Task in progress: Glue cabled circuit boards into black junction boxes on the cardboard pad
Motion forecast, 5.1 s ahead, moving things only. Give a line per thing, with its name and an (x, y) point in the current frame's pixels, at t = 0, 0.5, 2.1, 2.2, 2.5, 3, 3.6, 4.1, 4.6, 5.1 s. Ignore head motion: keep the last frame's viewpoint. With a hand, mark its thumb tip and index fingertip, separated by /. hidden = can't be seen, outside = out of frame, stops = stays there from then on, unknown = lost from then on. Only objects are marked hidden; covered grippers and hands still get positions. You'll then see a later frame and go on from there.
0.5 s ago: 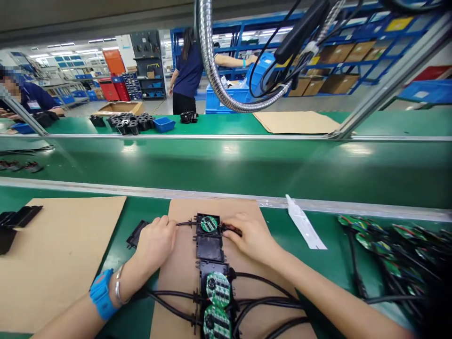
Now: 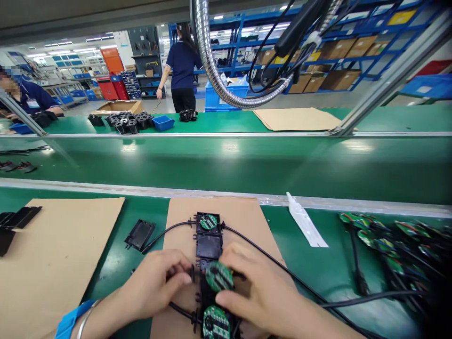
round green circuit board with black cables: (220, 277) (211, 238) stops
round green circuit board with black cables: hidden hidden outside outside (217, 326) (211, 317) stops
white glue tube: (307, 222) (307, 222) (307, 222) (307, 222) (307, 222) (307, 222) (307, 222) (307, 222) (272, 244) (232, 269)
left hand: (185, 275)/(190, 272) (191, 287)/(193, 280) outside outside (185, 323)/(193, 313) outside outside (184, 306)/(200, 290) (197, 276)/(208, 273) (185, 277)/(202, 274)

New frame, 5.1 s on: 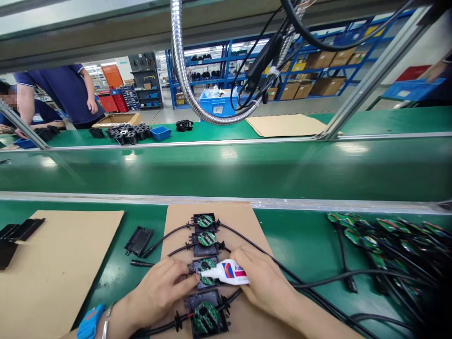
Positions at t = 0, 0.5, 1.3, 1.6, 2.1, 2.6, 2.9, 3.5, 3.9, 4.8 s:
white glue tube: (227, 272) (224, 272) (220, 258) (210, 195) (210, 190) (205, 193) (203, 195) (211, 198) (214, 196) (211, 211)
left hand: (182, 280)/(198, 277) (223, 281)/(219, 262) (207, 214)/(210, 228) (202, 204)/(201, 200) (204, 200)/(204, 202) (199, 203)/(198, 203) (186, 227)/(191, 223) (189, 246)/(201, 235) (190, 262)/(206, 245) (187, 271)/(205, 248)
right hand: (241, 272)/(236, 271) (232, 274)/(231, 280) (222, 227)/(204, 219) (208, 201)/(208, 206) (206, 203)/(207, 207) (203, 204)/(205, 209) (202, 205)/(202, 209) (209, 209)/(212, 215) (211, 206)/(214, 212) (206, 221)/(205, 227)

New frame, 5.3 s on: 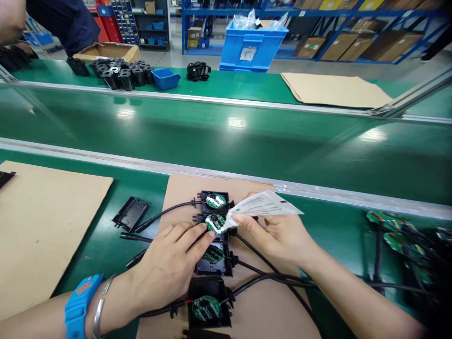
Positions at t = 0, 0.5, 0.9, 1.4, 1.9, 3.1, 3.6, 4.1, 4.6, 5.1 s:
round green circuit board with black cables: (206, 308) (206, 308) (206, 308) (206, 308) (206, 308) (204, 303) (202, 300) (202, 301) (204, 299) (204, 298)
white glue tube: (260, 207) (263, 203) (242, 220) (233, 231) (247, 247) outside outside outside outside outside
left hand: (189, 257)/(213, 236) (190, 273)/(214, 247) (199, 302)/(215, 269) (198, 301)/(216, 271) (201, 304)/(215, 272) (166, 303)/(189, 291) (169, 291)/(185, 290) (173, 289)/(186, 291) (172, 288)/(186, 290) (172, 293)/(187, 290)
right hand: (237, 214)/(235, 219) (237, 212)/(234, 214) (222, 236)/(219, 240) (215, 238)/(214, 245) (226, 250)/(219, 254) (229, 315)/(211, 305) (224, 321)/(202, 314) (220, 315)/(197, 306) (244, 333)/(217, 328) (234, 298)/(214, 296)

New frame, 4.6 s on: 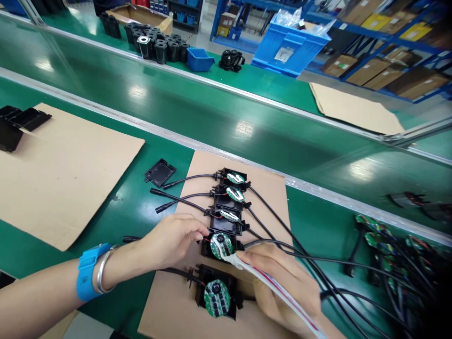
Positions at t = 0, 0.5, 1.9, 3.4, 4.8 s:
round green circuit board with black cables: (217, 298) (217, 298) (215, 297) (221, 303) (217, 288)
white glue tube: (274, 289) (275, 272) outside (320, 197) (320, 197)
left hand: (199, 232)/(208, 236) (198, 235)/(209, 237) (204, 309)/(208, 280) (187, 302)/(202, 275) (189, 281)/(198, 278)
right hand: (257, 267)/(242, 256) (251, 245)/(241, 236) (255, 312)/(241, 310) unknown

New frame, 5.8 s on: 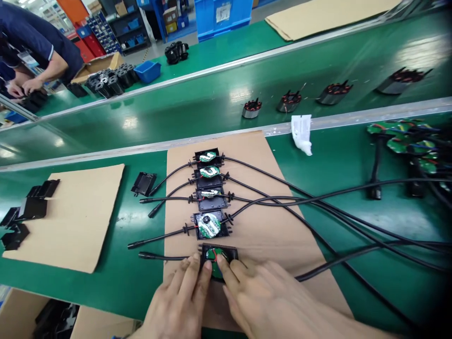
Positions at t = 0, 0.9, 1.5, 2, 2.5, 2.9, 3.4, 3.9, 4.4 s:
left hand: (187, 294)/(208, 266) (207, 284)/(227, 272) (216, 297)/(235, 262) (179, 231)/(185, 229) (191, 223)/(195, 220) (192, 228)/(198, 223) (185, 228)/(198, 224) (185, 231)/(196, 224) (207, 238)/(214, 240)
right hand: (239, 293)/(218, 263) (258, 269)/(260, 281) (256, 264)/(253, 270) (246, 215)/(236, 217) (248, 234)/(243, 245) (228, 241)/(216, 234) (226, 242)/(213, 228) (225, 242)/(213, 225) (241, 238)/(236, 245)

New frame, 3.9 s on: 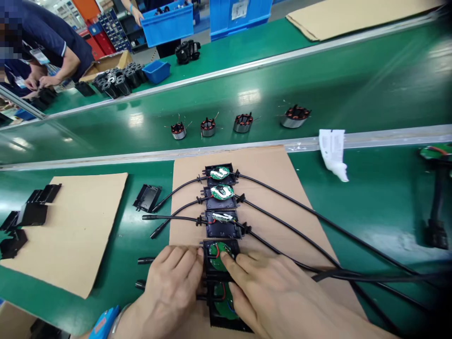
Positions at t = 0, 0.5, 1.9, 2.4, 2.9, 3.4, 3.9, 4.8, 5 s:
round green circuit board with black cables: (222, 218) (222, 218) (221, 219) (222, 229) (221, 224) (218, 225) (219, 222) (226, 224) (224, 222)
round green circuit board with black cables: (220, 256) (218, 258) (209, 260) stops
black plastic junction box: (221, 257) (222, 260) (212, 261) stops
left hand: (191, 265)/(203, 255) (217, 277)/(224, 279) (189, 229)/(197, 223) (200, 231)/(203, 230) (200, 223)/(203, 223) (196, 224)/(204, 224) (195, 229)/(199, 231) (211, 236)/(226, 236) (212, 236)/(229, 233)
right hand: (237, 283)/(223, 258) (259, 284)/(253, 292) (256, 235)/(247, 227) (255, 252)/(238, 245) (241, 244)/(225, 237) (244, 251)/(223, 240) (235, 242)/(223, 242) (251, 230)/(257, 238) (255, 230)/(261, 246)

